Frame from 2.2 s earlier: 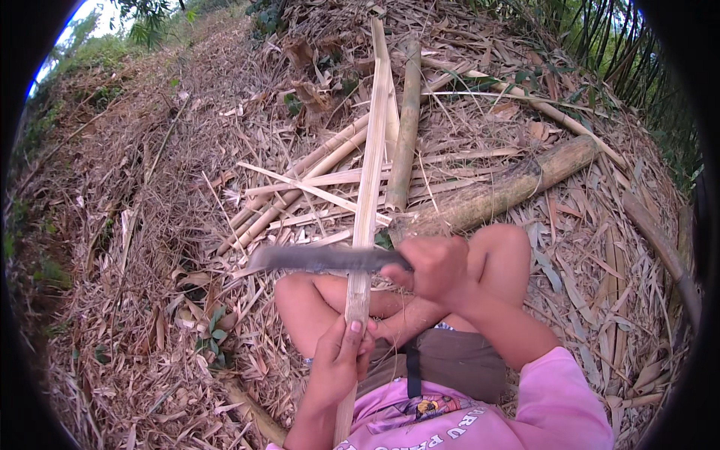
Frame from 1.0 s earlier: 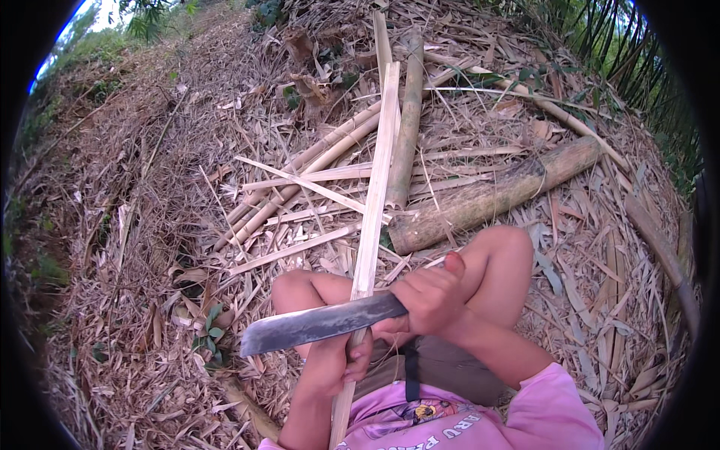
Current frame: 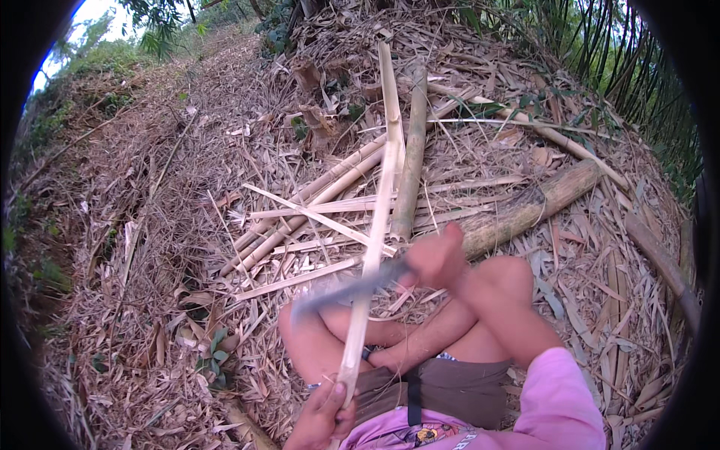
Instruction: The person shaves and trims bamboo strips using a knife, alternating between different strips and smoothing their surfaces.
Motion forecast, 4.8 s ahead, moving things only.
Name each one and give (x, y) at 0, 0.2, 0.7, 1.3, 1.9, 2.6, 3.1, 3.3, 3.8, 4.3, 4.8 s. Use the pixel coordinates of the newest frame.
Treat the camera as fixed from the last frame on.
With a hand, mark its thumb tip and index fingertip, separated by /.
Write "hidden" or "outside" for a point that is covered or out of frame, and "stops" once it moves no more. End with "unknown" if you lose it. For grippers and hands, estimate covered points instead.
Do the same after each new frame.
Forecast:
machete with orange-tipped handle: (366, 286) (429, 173) (415, 210) (403, 224) (406, 221) (400, 217) (406, 218) (410, 217) (424, 209) (430, 180) (443, 180)
pale shaved bamboo strip: (369, 276) (366, 299) (320, 313) (287, 283) (334, 234) (332, 224) (335, 219) stops
left hand: (338, 378)/(353, 386) (320, 400)/(331, 408) (317, 339)/(328, 345) (283, 255)/(281, 244) (307, 217)/(299, 211) (319, 212)/(305, 207) (344, 323)/(327, 305) (396, 347)/(378, 319) (386, 299)/(383, 289) (379, 205)/(375, 203) (387, 206)/(379, 200)
right hand: (403, 257)/(426, 252) (446, 192)/(456, 207) (427, 214)/(439, 233) (419, 229)/(436, 243) (420, 225)/(436, 242) (420, 225)/(437, 243) (417, 227)/(435, 240) (422, 230)/(440, 240) (431, 223)/(443, 232) (428, 201)/(431, 218) (433, 197)/(431, 209)

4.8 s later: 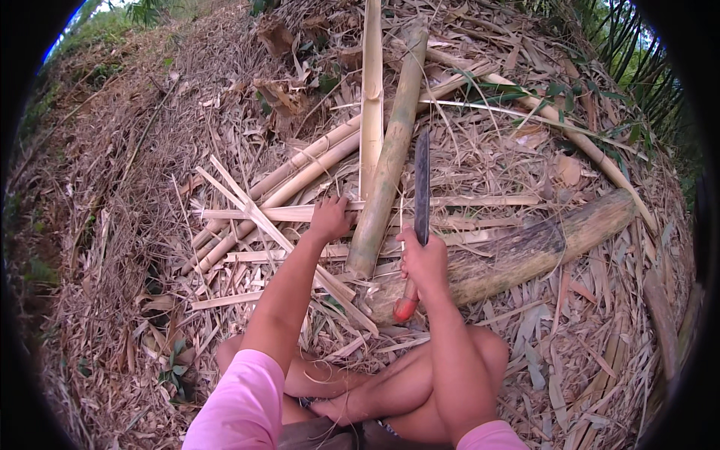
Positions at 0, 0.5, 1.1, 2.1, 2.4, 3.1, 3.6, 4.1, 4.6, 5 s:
machete with orange-tipped handle: (422, 202) (417, 201) (416, 204) (410, 208) stops
brownish bamboo strip with rough node: hidden hidden hidden hidden hidden hidden (342, 176) (336, 180) (322, 165) (322, 71)
left hand: (353, 213)/(344, 203) (347, 231)/(339, 225) (323, 200)/(323, 190) (336, 179)/(333, 174) (333, 187)/(331, 183) (288, 216)/(288, 213) (331, 187)/(329, 185) (319, 196)/(317, 194) (303, 184)/(304, 178) (322, 71)/(323, 68)
right hand: (404, 227)/(399, 241) (403, 225)/(397, 243) (402, 233)/(397, 248) (398, 239)/(393, 254) (398, 238)/(394, 255) (397, 236)/(396, 251) (396, 237)/(394, 252) (396, 239)/(394, 254) (397, 234)/(395, 254) (399, 234)/(398, 249)

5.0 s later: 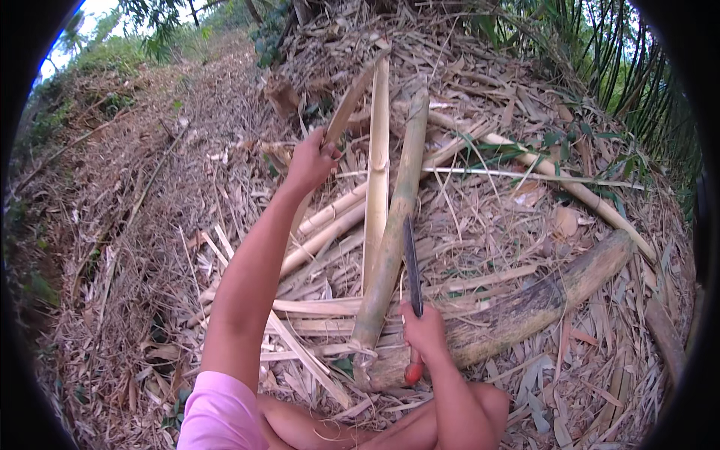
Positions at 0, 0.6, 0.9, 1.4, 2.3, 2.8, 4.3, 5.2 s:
machete with orange-tipped handle: (413, 277) (409, 272) (415, 279) (421, 316) outside (380, 441) (241, 360) (286, 417)
brownish bamboo strip with rough node: (328, 144) hidden hidden outside outside (265, 445) outside (189, 402)
right hand: (403, 303)/(403, 317) (402, 297)/(400, 310) (406, 307)/(407, 315) (406, 360)/(399, 356) outside outside (265, 397)/(260, 373) outside/(307, 442)

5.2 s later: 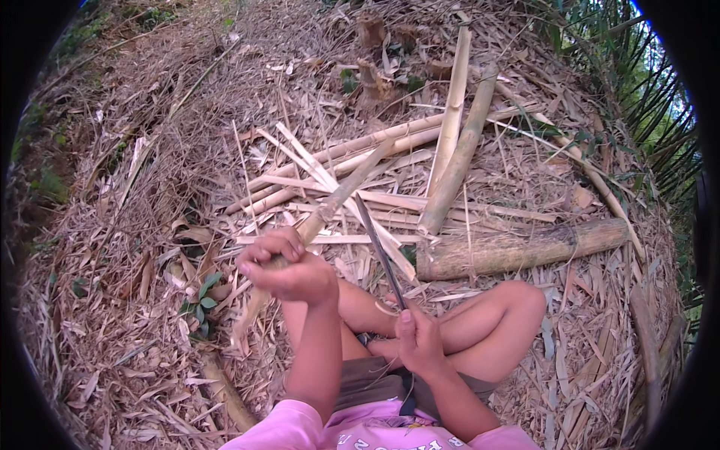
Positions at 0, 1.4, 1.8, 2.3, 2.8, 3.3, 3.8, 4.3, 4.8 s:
machete with orange-tipped handle: (385, 264) (361, 286) (400, 261) (453, 264) (456, 274) (380, 315) (356, 380) (354, 373) (368, 371)
brownish bamboo strip with rough node: (317, 220) (351, 293) (325, 309) (385, 297) (405, 309) (408, 308) (427, 313) (412, 299) (417, 300)
left hand: (237, 261)/(265, 253) (284, 332)/(311, 331) (219, 383)/(254, 366) (255, 372)/(303, 370) (358, 364)/(351, 355) (374, 351)/(385, 360) (383, 352)/(393, 371) (368, 359)/(372, 383) (369, 369)/(371, 396)
right hand: (398, 311)/(392, 299) (390, 325)/(391, 323) (396, 299)/(378, 310) (409, 288)/(409, 294) (411, 314)/(413, 315) (409, 361)/(410, 336) (380, 390)/(410, 361) (381, 381)/(412, 356) (401, 369)/(429, 350)

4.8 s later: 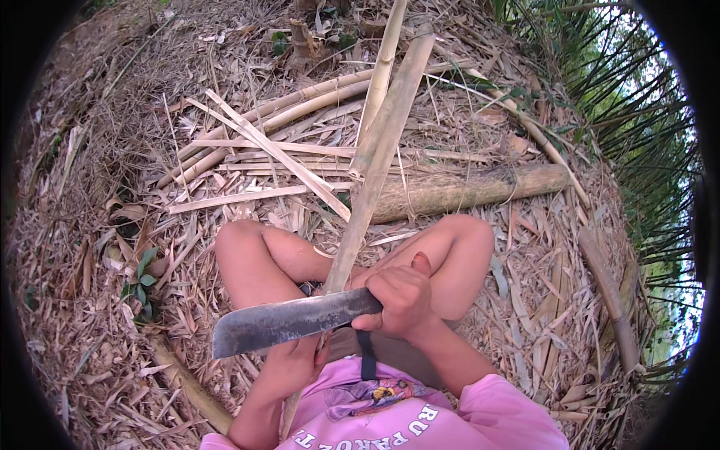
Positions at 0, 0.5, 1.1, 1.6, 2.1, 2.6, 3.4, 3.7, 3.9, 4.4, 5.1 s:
machete with orange-tipped handle: (315, 316) (325, 298) (304, 312) (307, 300) (336, 247) (319, 254) (382, 171) (303, 258) (300, 250) (325, 271) (296, 336)
brownish bamboo strip with rough node: (356, 231) (354, 234) (354, 236) (360, 228) (357, 225) (348, 218) (343, 228) (335, 223) (336, 201) (333, 191) (362, 181)
left hand: (316, 313)/(324, 346) (307, 333)/(320, 357) (314, 315)/(324, 345) (310, 324)/(317, 356) (303, 338)/(318, 366) (301, 345)/(313, 369) (303, 371)/(303, 374) (304, 359)/(303, 357) (299, 356)/(297, 344) (297, 303)/(320, 324) (321, 293)/(333, 298)
right hand: (350, 308)/(377, 286) (350, 307)/(383, 283) (334, 317)/(371, 295) (345, 307)/(384, 289) (368, 270)/(401, 266) (359, 264)/(389, 256) (389, 213)/(413, 219) (332, 279)/(361, 263) (306, 285)/(325, 283) (318, 303)/(330, 300) (319, 360)/(345, 324)

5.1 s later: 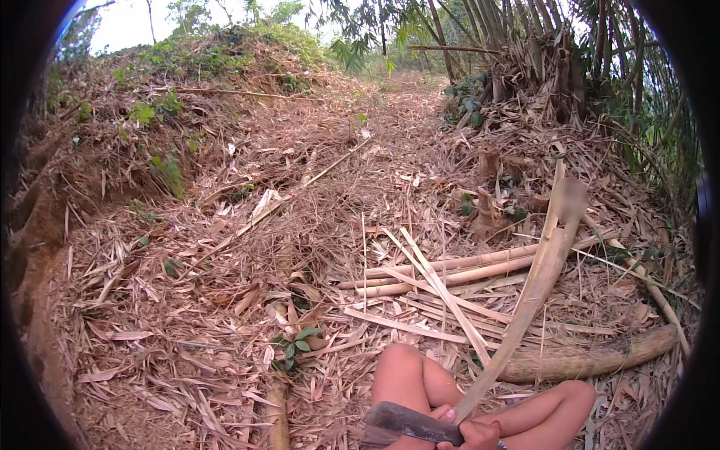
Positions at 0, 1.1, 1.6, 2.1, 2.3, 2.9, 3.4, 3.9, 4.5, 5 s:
machete with orange-tipped handle: (425, 427) (463, 383) (469, 355) (476, 351) (471, 361) (477, 356) (522, 328) (427, 405) (512, 347) (476, 372)
brownish bamboo strip with rough node: (512, 341) (496, 353) (475, 345) (469, 355) (477, 354) (472, 371) (460, 375) (469, 373) (489, 381) (477, 385)
left hand: (450, 414)/(456, 420) (432, 421)/(436, 438) (414, 425)/(418, 442) (410, 427)/(410, 447) (410, 431)/outside (402, 442)/outside (392, 441)/outside (424, 415)/(432, 415) (428, 430)/(439, 441) (409, 443)/outside
right hand: (435, 445)/(460, 434) (480, 403)/(501, 402) (474, 384)/(496, 390) (479, 379)/(498, 383) (488, 375)/(509, 379) (503, 360)/(518, 364) (520, 347)/(531, 359) (444, 419)/(468, 409) (504, 377)/(518, 388) (499, 374)/(514, 381)

